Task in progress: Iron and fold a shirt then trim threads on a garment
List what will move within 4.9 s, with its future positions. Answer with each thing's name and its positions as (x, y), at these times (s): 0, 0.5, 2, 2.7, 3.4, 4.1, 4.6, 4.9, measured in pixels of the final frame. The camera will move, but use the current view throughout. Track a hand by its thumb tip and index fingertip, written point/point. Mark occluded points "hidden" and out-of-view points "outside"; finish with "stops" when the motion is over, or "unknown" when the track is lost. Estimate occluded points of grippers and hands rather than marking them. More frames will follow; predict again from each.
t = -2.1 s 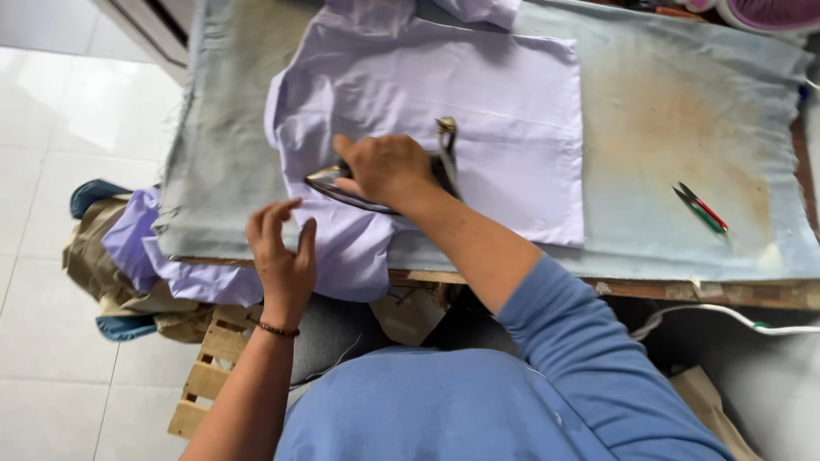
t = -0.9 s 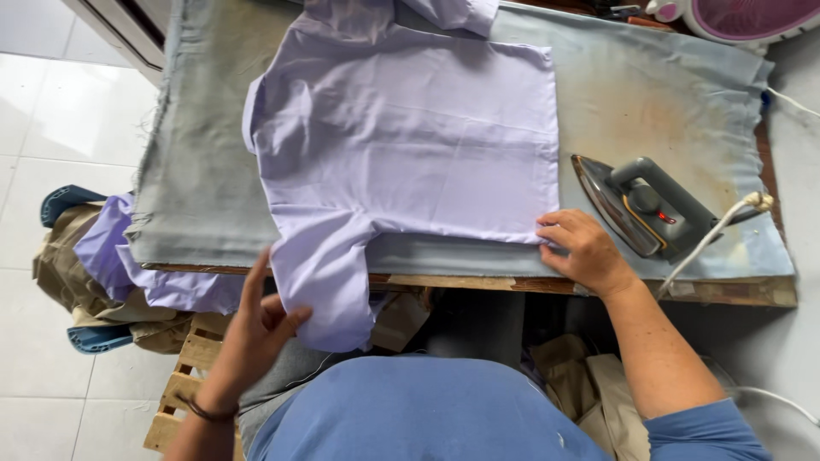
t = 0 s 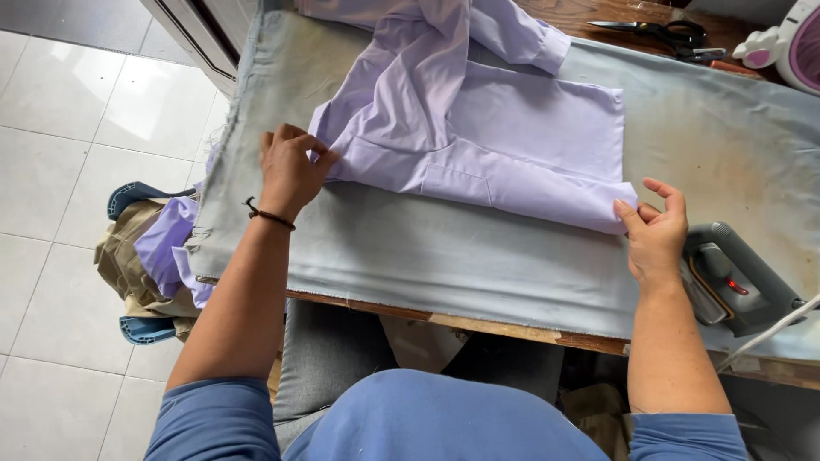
lavender long-sleeved shirt: (461, 134) (463, 142) (467, 147) (453, 145) (454, 144) (450, 137) (450, 137) (450, 147)
grey electric iron: (730, 279) (730, 279) (710, 268) (556, 230) (534, 214) (394, 204) (479, 216) (638, 254)
left hand: (336, 154)/(327, 156) (331, 171)/(315, 161) (370, 201)/(367, 178) (325, 185)/(312, 195) (324, 186)/(310, 197) (315, 196)/(308, 198) stops
right hand: (619, 204)/(646, 183) (616, 211)/(637, 196) (695, 257)/(733, 225) (518, 221)/(558, 209) (493, 211)/(534, 193) (355, 199)/(389, 181) (440, 208)/(477, 192) (596, 227)/(646, 231)

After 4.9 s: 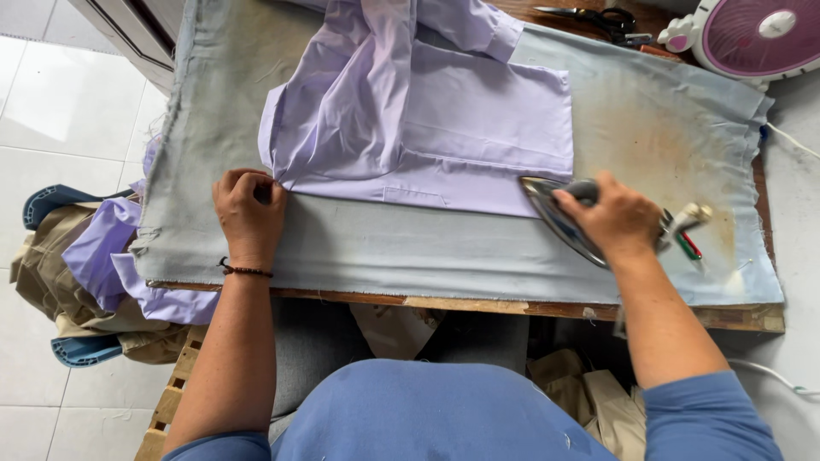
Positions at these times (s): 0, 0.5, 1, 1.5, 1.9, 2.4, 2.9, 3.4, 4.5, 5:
lavender long-sleeved shirt: (413, 128) (415, 125) (414, 128) (420, 113) (422, 125) (417, 129) (419, 130) (423, 130) (425, 128) (415, 134)
grey electric iron: (592, 220) (648, 222) stops
left hand: (271, 188)/(268, 188) (352, 152)/(353, 151) (356, 161)/(347, 147) (339, 141)/(347, 154) (335, 140)/(346, 152) (326, 137)/(341, 153) (319, 143)/(292, 138) (318, 151)/(318, 149) (321, 151)/(318, 144) (311, 153)/(308, 144)
right hand: (553, 198)/(598, 198) (462, 58)/(467, 67) outside outside (506, 105)/(514, 91) (492, 149)/(510, 153) (612, 116)/(614, 129) (565, 174)/(578, 171) (601, 161)/(625, 137) (551, 204)/(569, 175)

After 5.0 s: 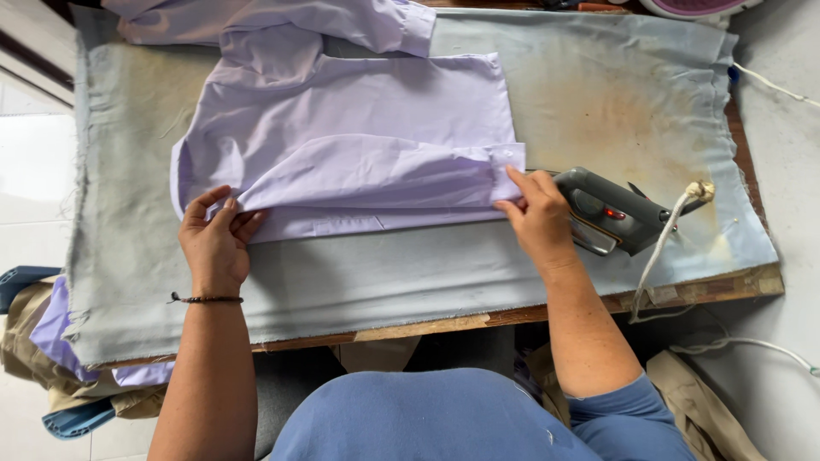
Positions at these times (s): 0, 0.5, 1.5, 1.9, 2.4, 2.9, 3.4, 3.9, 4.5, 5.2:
lavender long-sleeved shirt: (346, 151) (349, 153) (344, 154) (338, 150) (337, 155) (328, 146) stops
grey electric iron: (602, 214) (602, 214) (602, 214) (602, 214) (602, 214) (586, 211) (515, 146) (372, 184) (316, 185) (281, 215)
left hand: (227, 200)/(224, 191) (228, 196)/(216, 189) (229, 185)/(223, 191) (211, 182)/(211, 175) (235, 226)/(239, 233) (337, 203)/(332, 172) (297, 211)/(268, 172) (276, 239)/(240, 199) (275, 238)/(238, 201) (220, 234)/(195, 209)
right hand: (495, 203)/(507, 171) (518, 203)/(511, 191) (489, 104)/(491, 104) outside/(460, 6) (485, 199)/(478, 201) (582, 201)/(605, 175) (497, 145)/(542, 117) (335, 176)/(371, 153) (284, 191)/(312, 164) (255, 231)/(266, 193)

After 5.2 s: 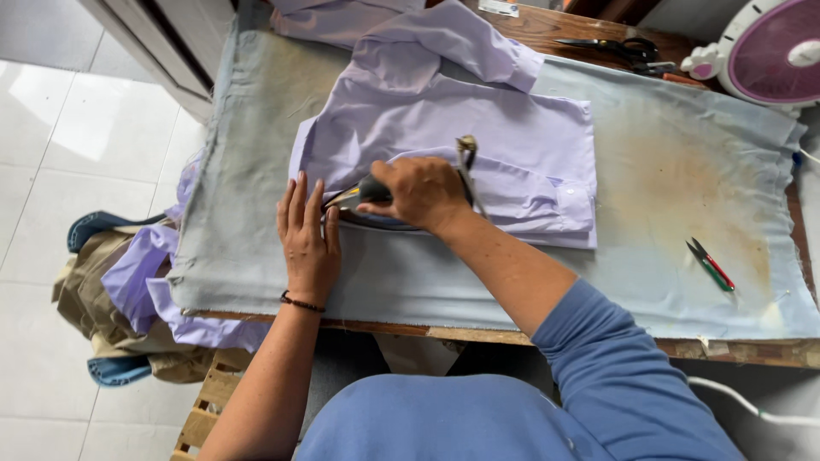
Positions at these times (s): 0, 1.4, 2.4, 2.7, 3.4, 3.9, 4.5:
lavender long-sleeved shirt: (442, 147) (464, 162) (458, 200) (445, 205) (444, 207) (453, 222) (441, 227)
grey electric iron: (391, 202) (684, 214) stops
left hand: (335, 209)/(321, 182) (333, 219)/(339, 216) (336, 234)/(335, 229) (346, 112)/(329, 90) (346, 122)/(334, 86) (331, 193)/(329, 170) (346, 199)/(338, 183)
right hand: (365, 212)/(386, 180) (639, 189)/(673, 183) (575, 277)/(574, 259) (573, 163)/(573, 144) (595, 183)/(586, 183) (610, 233)/(575, 227) (496, 107)/(491, 108)

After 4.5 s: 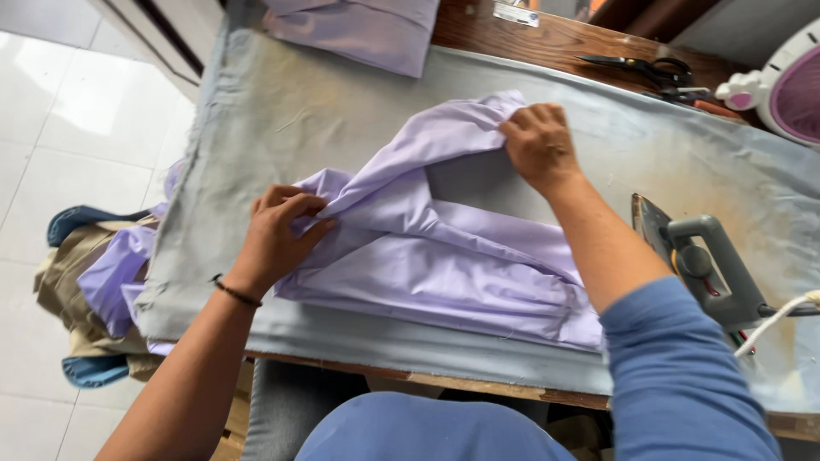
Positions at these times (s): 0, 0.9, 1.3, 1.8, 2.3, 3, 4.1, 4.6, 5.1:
lavender long-sleeved shirt: (436, 256) (452, 270) (438, 267) (441, 258) (445, 269) (461, 283) (452, 293) (464, 370) (454, 279)
left hand: (332, 225)/(325, 207) (340, 174)/(323, 147) (328, 191)/(331, 164) (327, 185)/(308, 143) (363, 276)/(360, 222) (340, 233)/(335, 224) (329, 213)/(340, 206) (408, 323)/(426, 262) (354, 240)/(349, 230)
right hand: (509, 131)/(503, 132) (566, 263)/(587, 241) (557, 250)/(575, 229) (550, 272)/(560, 248) (442, 456)/(430, 432) (640, 277)/(652, 270) outside outside (630, 271)/(636, 268)

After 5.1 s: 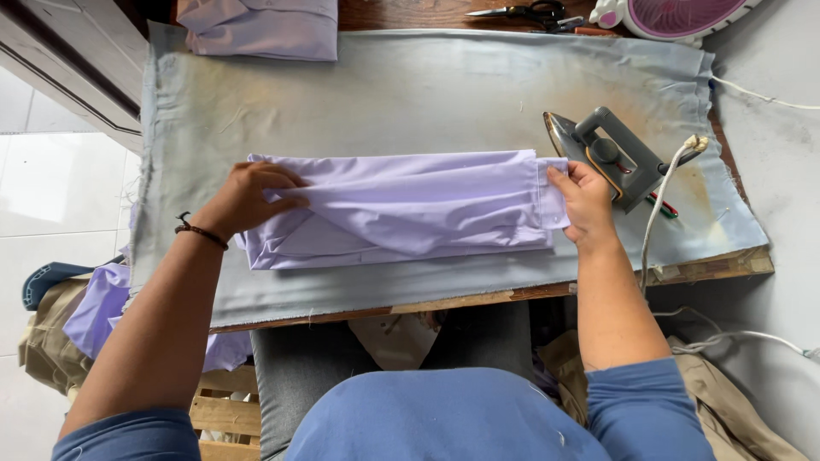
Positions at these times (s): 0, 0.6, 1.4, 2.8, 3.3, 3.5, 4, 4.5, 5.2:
lavender long-sleeved shirt: (400, 209) (401, 210) (384, 214) stops
grey electric iron: (605, 156) (605, 156) (605, 156) (515, 198) (513, 201) (507, 178) (469, 175) (402, 202) (417, 212)
left hand: (307, 203)/(301, 197) (292, 180)/(279, 171) (362, 188)/(355, 163) (365, 217)/(337, 170) (364, 221)/(333, 172) (363, 218)/(333, 170) (360, 222)/(329, 175) (316, 194)/(301, 177) (287, 188)/(273, 162)
right hand: (547, 167)/(551, 165) (528, 163)/(532, 170) (515, 163)/(537, 142) (498, 173)/(521, 163) (497, 174)/(523, 166) (489, 147)/(514, 139) (447, 146)/(478, 134) (375, 180)/(401, 164) (390, 193)/(419, 177)

